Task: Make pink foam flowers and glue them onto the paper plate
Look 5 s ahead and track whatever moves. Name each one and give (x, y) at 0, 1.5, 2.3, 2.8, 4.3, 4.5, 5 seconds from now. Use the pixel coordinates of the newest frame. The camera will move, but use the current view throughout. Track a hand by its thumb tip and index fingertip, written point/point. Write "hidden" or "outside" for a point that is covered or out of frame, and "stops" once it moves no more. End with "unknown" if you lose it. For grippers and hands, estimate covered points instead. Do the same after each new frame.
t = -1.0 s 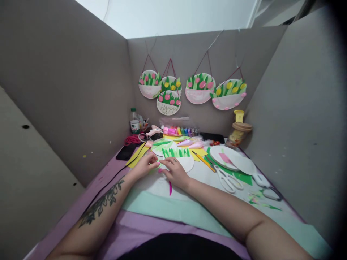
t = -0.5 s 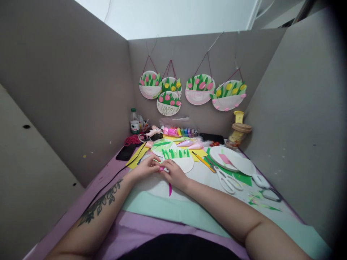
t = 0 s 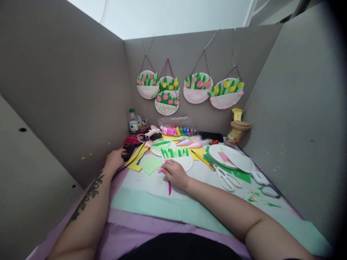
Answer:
left hand: (119, 160)/(126, 151) (164, 165)/(161, 165) (164, 166)/(163, 165) (163, 164)/(161, 165) (165, 165)/(163, 167) (159, 158)/(158, 159) (149, 161)/(150, 161)
right hand: (162, 169)/(161, 171) (165, 164)/(163, 164) (166, 165)/(165, 167) (165, 165)/(163, 166) (166, 165)/(164, 168) (170, 161)/(168, 164) (167, 162)/(167, 165)

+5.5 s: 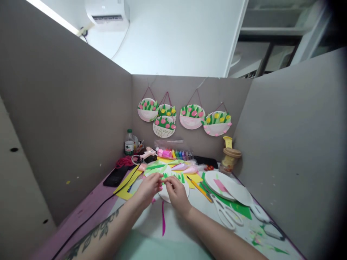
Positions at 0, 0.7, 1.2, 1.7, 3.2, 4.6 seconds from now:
small pink foam clay piece: (163, 181) (169, 181) (169, 183) stops
left hand: (162, 172)/(163, 176) (170, 181)/(166, 185) (170, 183)/(168, 187) (169, 183)/(166, 188) (170, 186)/(167, 191) (144, 181)/(143, 182)
right hand: (167, 182)/(163, 184) (170, 181)/(168, 178) (172, 183)/(170, 185) stops

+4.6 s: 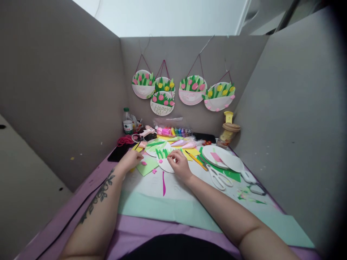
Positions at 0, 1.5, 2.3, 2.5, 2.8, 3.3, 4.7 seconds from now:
left hand: (143, 157)/(143, 158) (164, 158)/(161, 164) (149, 151)/(162, 152) (148, 151)/(162, 151) (148, 151)/(161, 151) (151, 149)/(169, 149) (144, 148)/(161, 146)
right hand: (169, 157)/(168, 158) (163, 160)/(161, 158) (159, 168)/(153, 168) (156, 168)/(151, 168) (156, 169)/(155, 171) (156, 170)/(157, 151) (153, 170)/(149, 166)

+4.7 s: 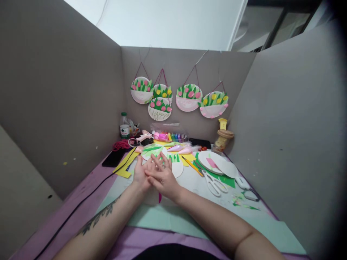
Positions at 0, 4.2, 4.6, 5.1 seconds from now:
left hand: (141, 154)/(158, 152) (146, 159)/(151, 161) stops

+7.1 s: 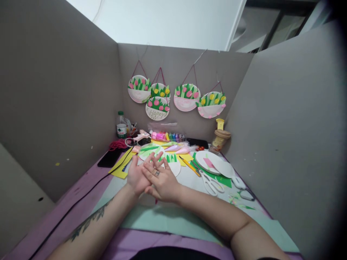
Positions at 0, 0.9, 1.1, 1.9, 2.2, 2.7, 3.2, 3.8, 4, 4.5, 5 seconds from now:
right hand: (142, 195)/(140, 173) (143, 194)/(137, 177) (144, 190)/(139, 174) (146, 189)/(142, 172) (146, 185)/(141, 169) (147, 189)/(143, 173) (148, 183)/(144, 171) (150, 180)/(145, 173) (150, 183)/(145, 177) (151, 179)/(146, 175) (151, 174)/(150, 175)

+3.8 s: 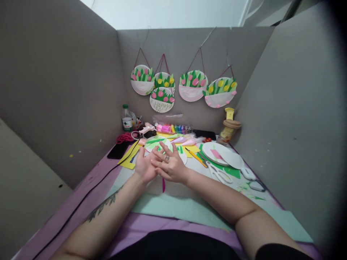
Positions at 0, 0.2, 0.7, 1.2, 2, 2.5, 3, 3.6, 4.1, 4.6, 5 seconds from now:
left hand: (143, 145)/(159, 143) (142, 145)/(158, 143) (143, 145)/(160, 143) (146, 145)/(164, 144) (165, 155)/(165, 155) (154, 161)/(154, 160) (154, 169)/(155, 170) (154, 169)/(155, 171) (154, 169)/(155, 171) (151, 167)/(152, 168) (147, 169)/(147, 169)
right hand: (157, 170)/(152, 164) (157, 173)/(151, 167) (158, 170)/(153, 166) (157, 165)/(156, 165) (165, 154)/(162, 153) (160, 166)/(161, 166) (157, 170)/(159, 170) (154, 171)/(158, 170) (157, 169)/(159, 170) (159, 168)/(157, 168) (157, 171)/(152, 169)

